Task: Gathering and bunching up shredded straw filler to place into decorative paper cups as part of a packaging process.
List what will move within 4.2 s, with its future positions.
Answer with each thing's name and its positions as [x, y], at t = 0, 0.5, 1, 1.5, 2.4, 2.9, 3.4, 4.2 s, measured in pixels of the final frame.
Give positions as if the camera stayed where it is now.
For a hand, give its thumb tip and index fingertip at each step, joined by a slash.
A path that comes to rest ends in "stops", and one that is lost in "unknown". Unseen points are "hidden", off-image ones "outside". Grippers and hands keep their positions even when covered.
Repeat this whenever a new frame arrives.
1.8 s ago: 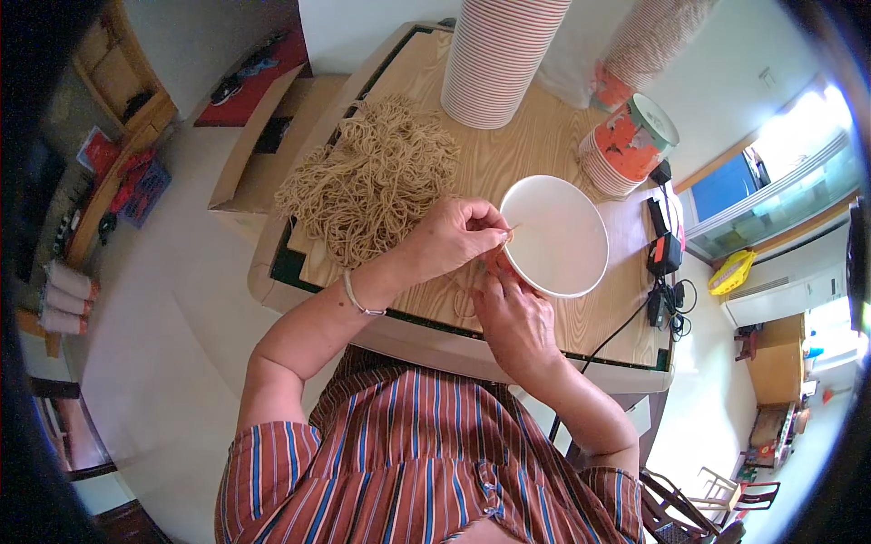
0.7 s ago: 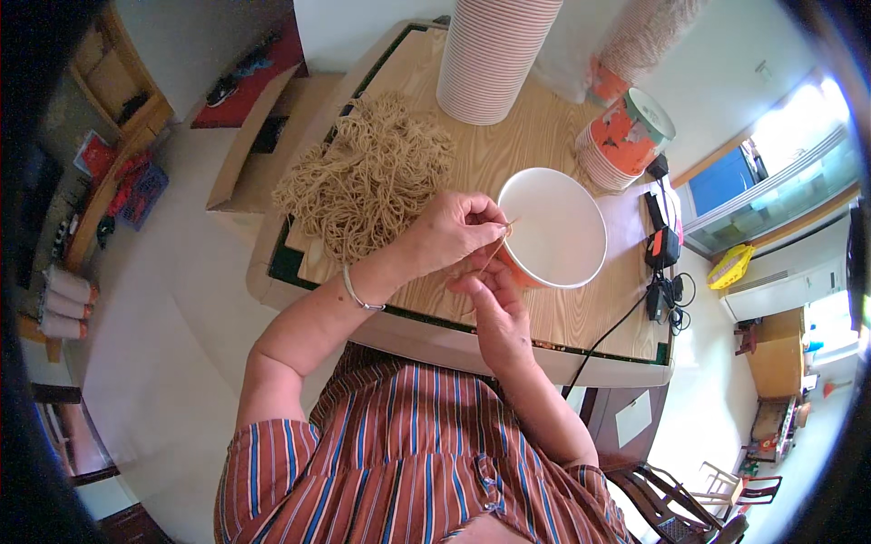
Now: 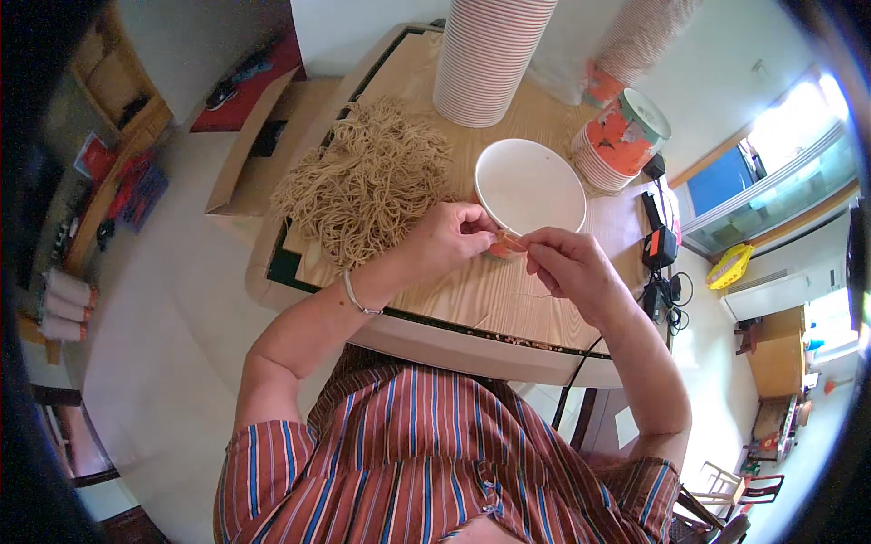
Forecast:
orange paper cup with white interior: [528, 194] [528, 193] [544, 219] stops
right hand: [530, 248]/[516, 249] [526, 235]/[536, 224] [515, 253]/[528, 251] [530, 226]/[529, 218] [522, 228]/[524, 227] stops

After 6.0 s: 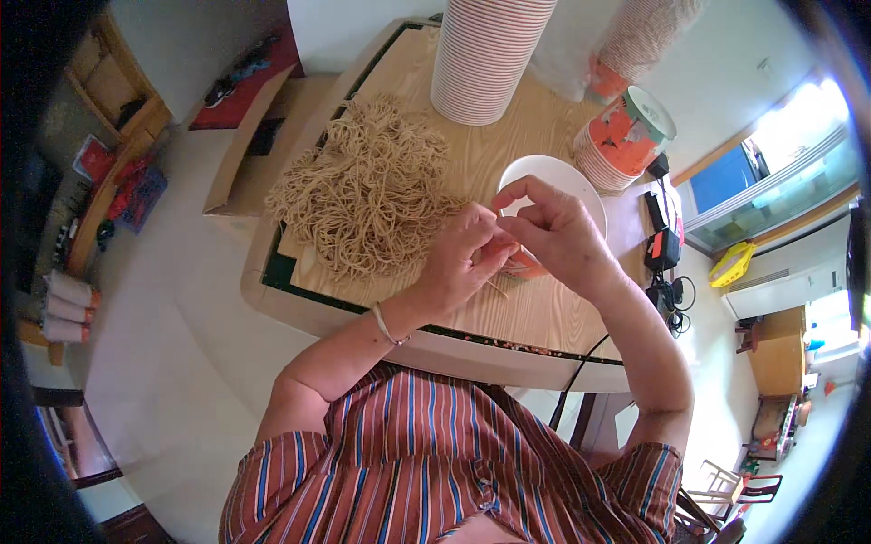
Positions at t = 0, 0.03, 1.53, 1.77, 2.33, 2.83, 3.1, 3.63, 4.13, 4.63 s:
single tan twine string: [495, 283] [495, 283] [514, 244] [517, 240] [499, 287] [504, 248] [504, 246] [515, 295] [523, 290] [563, 246]
left hand: [509, 251]/[505, 235] [508, 250]/[505, 235] [510, 250]/[508, 243] [508, 253]/[506, 243] [503, 247]/[500, 244] [509, 255]/[502, 236] [503, 249]/[498, 238] [506, 248]/[506, 238] [491, 246]/[491, 222] [510, 251]/[520, 236]
right hand: [504, 219]/[503, 211] [504, 220]/[503, 212] [506, 220]/[504, 200] [515, 218]/[512, 197] [505, 245]/[501, 218] [509, 231]/[504, 211] [510, 238]/[504, 216] [507, 242]/[500, 220] [530, 224]/[521, 207] [585, 264]/[573, 220]

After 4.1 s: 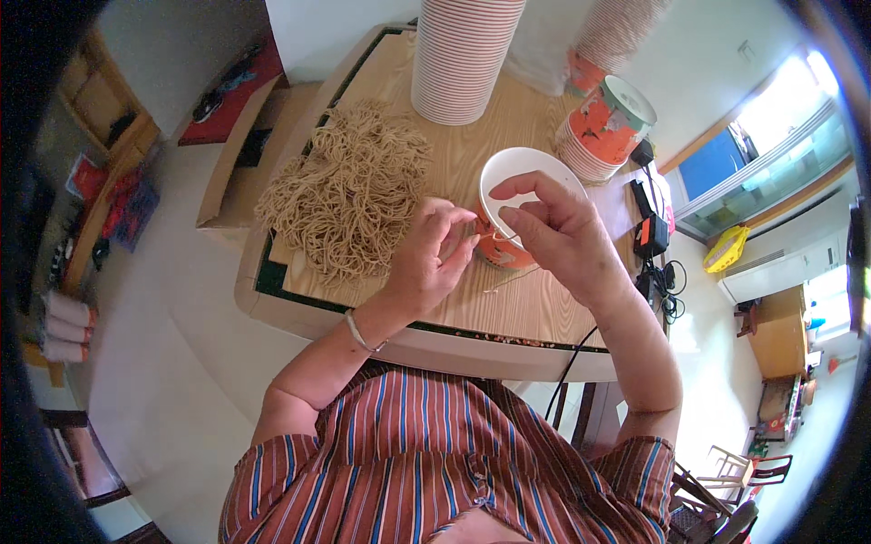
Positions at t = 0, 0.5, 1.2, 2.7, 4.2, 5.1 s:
orange paper cup with white interior: [531, 207] [529, 208] [528, 228] [540, 263] [534, 259] [534, 273]
single tan twine string: [506, 282] [544, 235] [600, 225] [565, 230] [520, 282] [499, 283]
left hand: [473, 241]/[471, 217] [493, 245]/[502, 229] [518, 298]/[530, 284] [504, 210]/[512, 208] [526, 200]/[517, 199] [502, 217]/[492, 219]
right hand: [506, 215]/[497, 199] [566, 252]/[550, 208] [635, 182]/[624, 185] [599, 227]/[592, 238] [528, 237]/[528, 241] [502, 252]/[504, 251]

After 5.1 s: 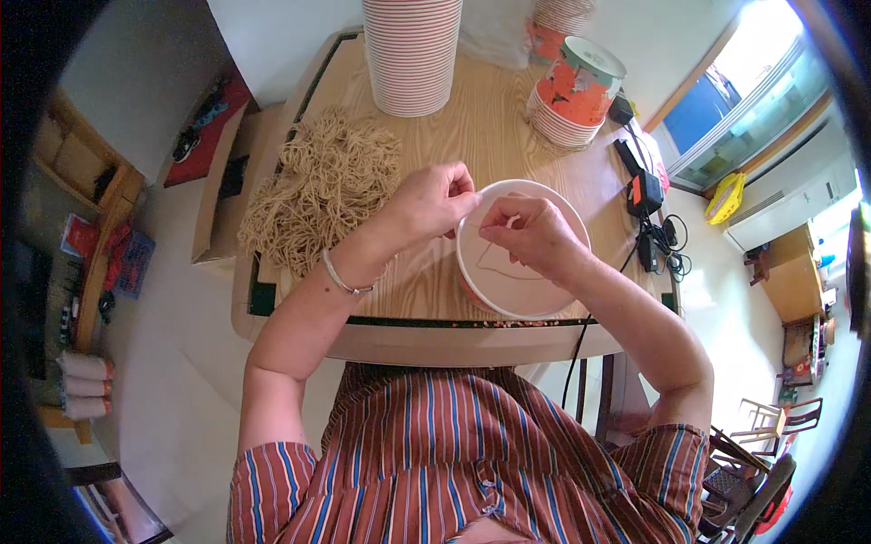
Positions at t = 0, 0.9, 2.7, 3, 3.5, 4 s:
single tan twine string: [487, 267] [486, 264] [484, 262] [502, 267] [446, 207] [471, 207]
left hand: [478, 198]/[469, 201] [476, 199]/[469, 208] [463, 219]/[463, 219] [451, 211]/[452, 213] [423, 183]/[428, 183] [463, 195]/[465, 194]

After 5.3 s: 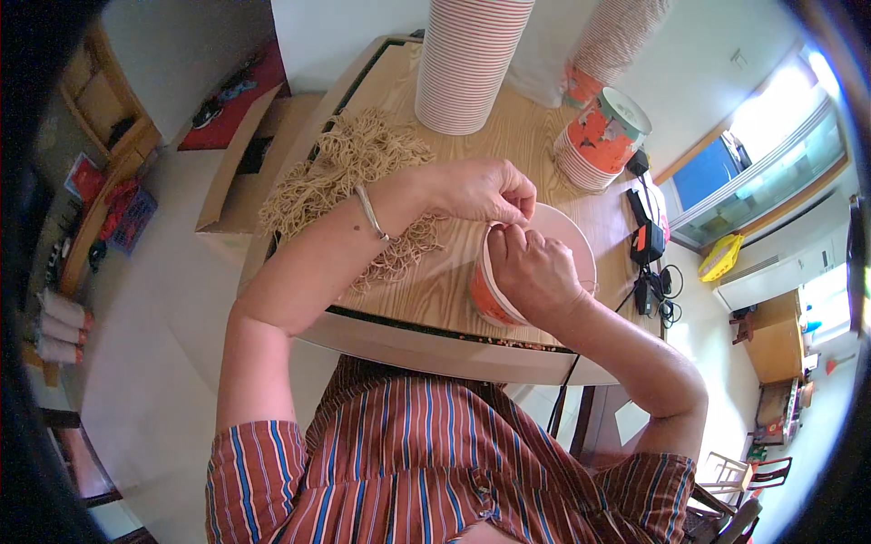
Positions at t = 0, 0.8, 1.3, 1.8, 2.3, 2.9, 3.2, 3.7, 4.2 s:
single tan twine string: [525, 227] [516, 228] [512, 260] [528, 269] [519, 280] [511, 272] [511, 271] [505, 243] [503, 244]
left hand: [521, 229]/[516, 227] [524, 221]/[530, 219] [503, 259]/[520, 242] [510, 275]/[513, 263] [493, 256]/[492, 246] [488, 243]/[484, 233] [494, 239]/[488, 232] [495, 241]/[491, 236] [489, 235]/[487, 232]
right hand: [502, 259]/[507, 244] [508, 240]/[511, 246] [506, 242]/[507, 265] [506, 238]/[513, 262] [501, 244]/[500, 254] [497, 246]/[500, 247] stops

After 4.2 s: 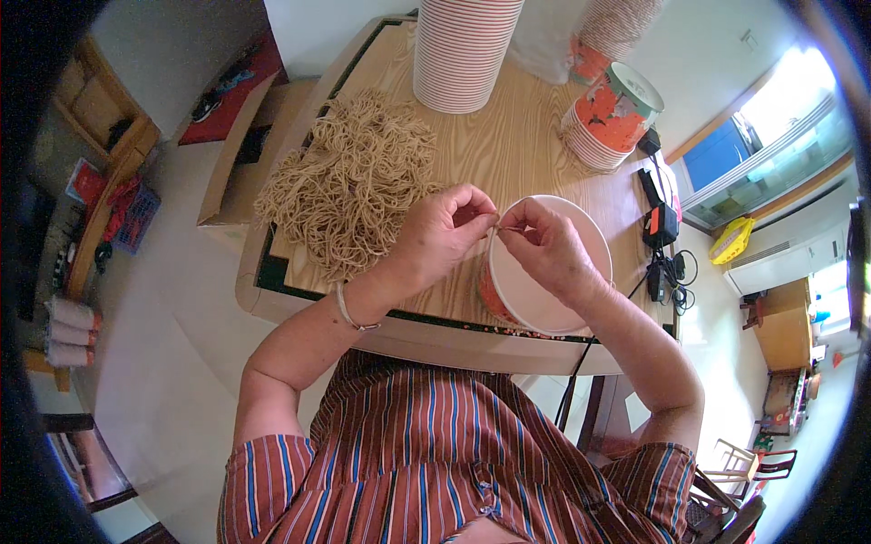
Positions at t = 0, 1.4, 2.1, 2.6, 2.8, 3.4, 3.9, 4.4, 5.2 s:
single tan twine string: [508, 228] [502, 227] [510, 228] [509, 226] [501, 227] [506, 237] [515, 259] stops
left hand: [492, 220]/[490, 216] [491, 229]/[492, 219] [490, 232]/[489, 218] [486, 231]/[488, 218] [491, 229]/[489, 218] [489, 231]/[491, 221] [484, 242]/[496, 222] [487, 247]/[492, 233] [483, 233]/[485, 227]
right hand: [502, 235]/[506, 231] [504, 233]/[509, 226] [508, 227]/[513, 224] [509, 228]/[508, 219] [506, 226]/[505, 219] [515, 222]/[510, 232] [517, 221]/[511, 231] [516, 220]/[513, 232] [505, 226]/[503, 233]

